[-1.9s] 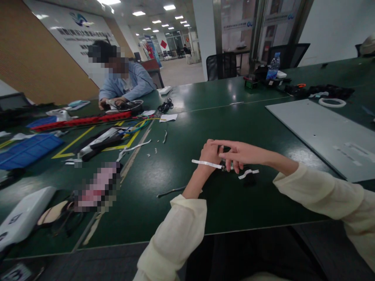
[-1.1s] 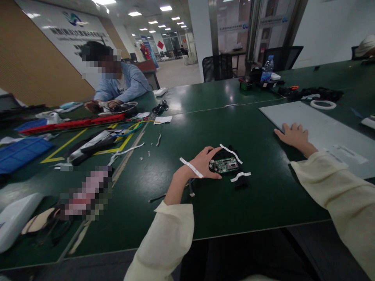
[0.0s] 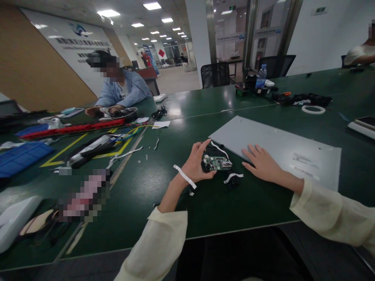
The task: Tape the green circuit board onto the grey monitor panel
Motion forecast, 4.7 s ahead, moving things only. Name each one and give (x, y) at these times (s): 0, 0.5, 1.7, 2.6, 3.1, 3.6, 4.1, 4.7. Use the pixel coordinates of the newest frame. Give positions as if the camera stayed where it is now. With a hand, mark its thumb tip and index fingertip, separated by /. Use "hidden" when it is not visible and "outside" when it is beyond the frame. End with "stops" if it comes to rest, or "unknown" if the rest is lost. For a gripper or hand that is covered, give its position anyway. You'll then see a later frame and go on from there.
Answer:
grey monitor panel: (278, 151) (273, 156) (231, 168) (221, 153) stops
green circuit board in black bracket: (217, 162) (198, 147) (221, 146) (219, 152) (218, 151) (217, 154) (218, 154) (221, 154)
long white tape strip: (186, 176) (168, 176) (189, 168) (190, 166) (186, 165) (186, 166) (187, 167) (206, 157)
white tape strip: (220, 149) (207, 134) (224, 138) (227, 143) (227, 145) (226, 146) stops
short white tape strip: (233, 176) (223, 155) (239, 158) (235, 160) stops
left hand: (213, 172)/(209, 140) (198, 159)/(177, 131) (219, 157)/(211, 132) (216, 167)/(212, 142) (214, 166)/(210, 140) (213, 168)/(211, 142) (213, 169)/(211, 143) (219, 145)/(224, 139)
right hand: (244, 164)/(243, 151) (240, 172)/(237, 156) (232, 218)/(214, 201) (222, 203)/(214, 201) (222, 208)/(215, 205) (224, 204)/(216, 204) (227, 206)/(213, 201) (242, 142)/(236, 142)

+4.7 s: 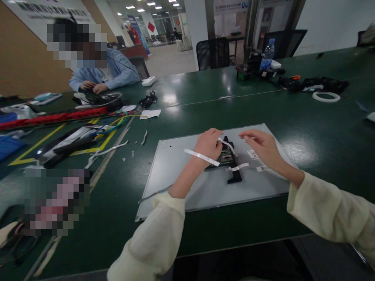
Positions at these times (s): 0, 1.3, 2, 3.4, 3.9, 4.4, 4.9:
long white tape strip: (202, 157) (207, 153) (206, 152) (200, 145) (198, 144) (193, 140) (203, 148)
white tape strip: (229, 145) (228, 144) (230, 139) (226, 142) (225, 137) (224, 137) (226, 142)
left hand: (218, 142)/(224, 135) (218, 144)/(224, 138) (219, 144)/(223, 136) (212, 135)/(218, 132) (216, 133)/(217, 130) (217, 131)/(217, 131) (217, 136)/(218, 137)
right hand: (247, 141)/(239, 140) (234, 151)/(232, 147) (232, 142)/(232, 142) (234, 152)/(230, 146) (237, 149)/(232, 147) stops

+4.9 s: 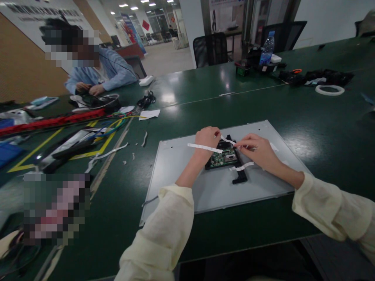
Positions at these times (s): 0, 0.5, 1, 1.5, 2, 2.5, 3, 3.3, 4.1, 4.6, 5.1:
long white tape strip: (205, 148) (207, 149) (206, 147) (207, 147) (210, 150) (210, 150) (208, 149) (208, 149) (208, 148) (198, 144) (194, 187)
short white tape strip: (242, 167) (242, 167) (242, 167) (242, 167) (242, 167) (242, 167) (242, 167) (242, 167) (240, 169) (235, 163) (234, 166)
left hand: (219, 134)/(220, 135) (217, 135)/(217, 136) (217, 135)/(223, 134) (220, 138)/(225, 138) (220, 143)/(222, 145) (222, 146)/(225, 144) (223, 147)/(226, 141) (223, 148)/(226, 141) (224, 148)/(226, 141) (224, 132)/(229, 123) (231, 170)/(233, 163)
right hand: (241, 148)/(234, 147) (241, 148)/(235, 147) (241, 148)/(236, 146) (241, 149)/(236, 148) (242, 151)/(237, 152) (244, 155)/(236, 154) (247, 154)/(238, 154) (247, 155)/(240, 156) (248, 172)/(248, 175) (248, 168)/(244, 169) (248, 168)/(244, 166)

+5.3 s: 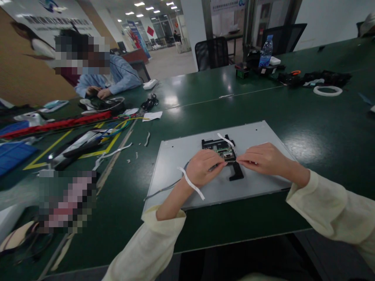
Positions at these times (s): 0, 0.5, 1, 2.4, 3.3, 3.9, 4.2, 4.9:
long white tape strip: (192, 184) (195, 189) (202, 189) (212, 187) (200, 184) (190, 139) (184, 158) (187, 166)
left hand: (225, 166)/(225, 165) (225, 165)/(228, 157) (229, 164)/(224, 175) (230, 168)/(224, 172) (222, 172)/(218, 178) (221, 175)/(218, 182) (185, 161)/(177, 173) (186, 160)/(187, 163)
right hand: (242, 165)/(240, 163) (246, 162)/(242, 160) (240, 158)/(245, 161) (242, 162)/(250, 163) (228, 200)/(216, 200) (208, 145)/(205, 144) (195, 162)/(192, 160) (192, 182)/(192, 180)

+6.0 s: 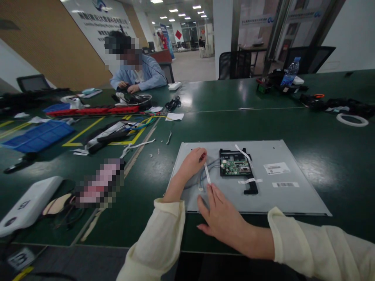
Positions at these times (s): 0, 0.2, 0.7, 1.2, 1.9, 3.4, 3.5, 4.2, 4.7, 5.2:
grey monitor panel: (241, 173) (241, 173) (241, 173) (241, 173) (241, 173) (253, 172) (260, 168) (312, 153) (323, 147) (329, 147)
green circuit board in black bracket: (235, 165) (235, 165) (235, 165) (235, 165) (235, 165) (242, 161) (248, 154) (303, 144) (331, 146) (339, 146)
long white tape strip: (207, 173) (207, 173) (207, 174) (208, 175) (210, 176) (213, 164) (221, 154) (278, 131) (309, 131) hidden
white tape strip: (243, 153) (243, 153) (243, 153) (243, 153) (243, 153) (251, 150) (259, 146) (320, 140) hidden hidden
short white tape strip: (250, 181) (250, 181) (250, 181) (250, 181) (250, 181) (254, 176) (258, 170) (307, 160) hidden hidden
left hand: (206, 158)/(207, 158) (205, 159)/(205, 157) (206, 168)/(205, 166) (207, 166)/(205, 166) (209, 170)/(206, 167) (193, 149)/(192, 153) (194, 149)/(193, 154) (201, 156)/(200, 160) stops
right hand: (197, 228)/(200, 199) (197, 226)/(198, 200) (196, 223)/(196, 199) (198, 223)/(197, 200) (200, 221)/(199, 199) (207, 197)/(199, 184) (210, 185)/(204, 174) (257, 139)/(259, 134) (281, 132)/(286, 128) (289, 135)/(297, 128)

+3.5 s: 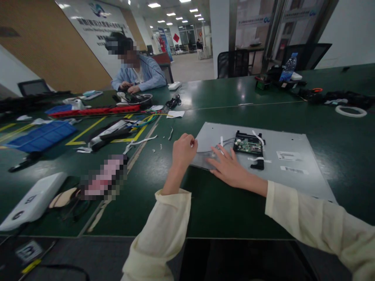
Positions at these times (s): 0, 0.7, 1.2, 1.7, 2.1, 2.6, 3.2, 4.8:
grey monitor panel: (261, 156) (312, 142) (323, 137) (328, 136) (333, 135) (333, 136) (333, 136) hidden
green circuit board in black bracket: (248, 144) (303, 134) (331, 135) (339, 135) (346, 135) (344, 136) (344, 136) hidden
long white tape strip: (222, 144) (278, 122) (308, 121) hidden hidden hidden (311, 119) hidden
white tape strip: (259, 137) (320, 131) hidden hidden hidden hidden hidden hidden
short white tape strip: (259, 158) (307, 151) hidden hidden hidden hidden hidden hidden
left hand: (195, 141)/(194, 146) (202, 148)/(201, 152) (204, 150)/(203, 154) (205, 150)/(203, 153) (206, 151)/(205, 154) stops
right hand: (212, 174)/(206, 164) (257, 131)/(259, 126) (281, 124)/(286, 120) (288, 126)/(297, 120) (299, 129)/(308, 126) (299, 129)/(309, 127) (302, 132)/(294, 128) unknown

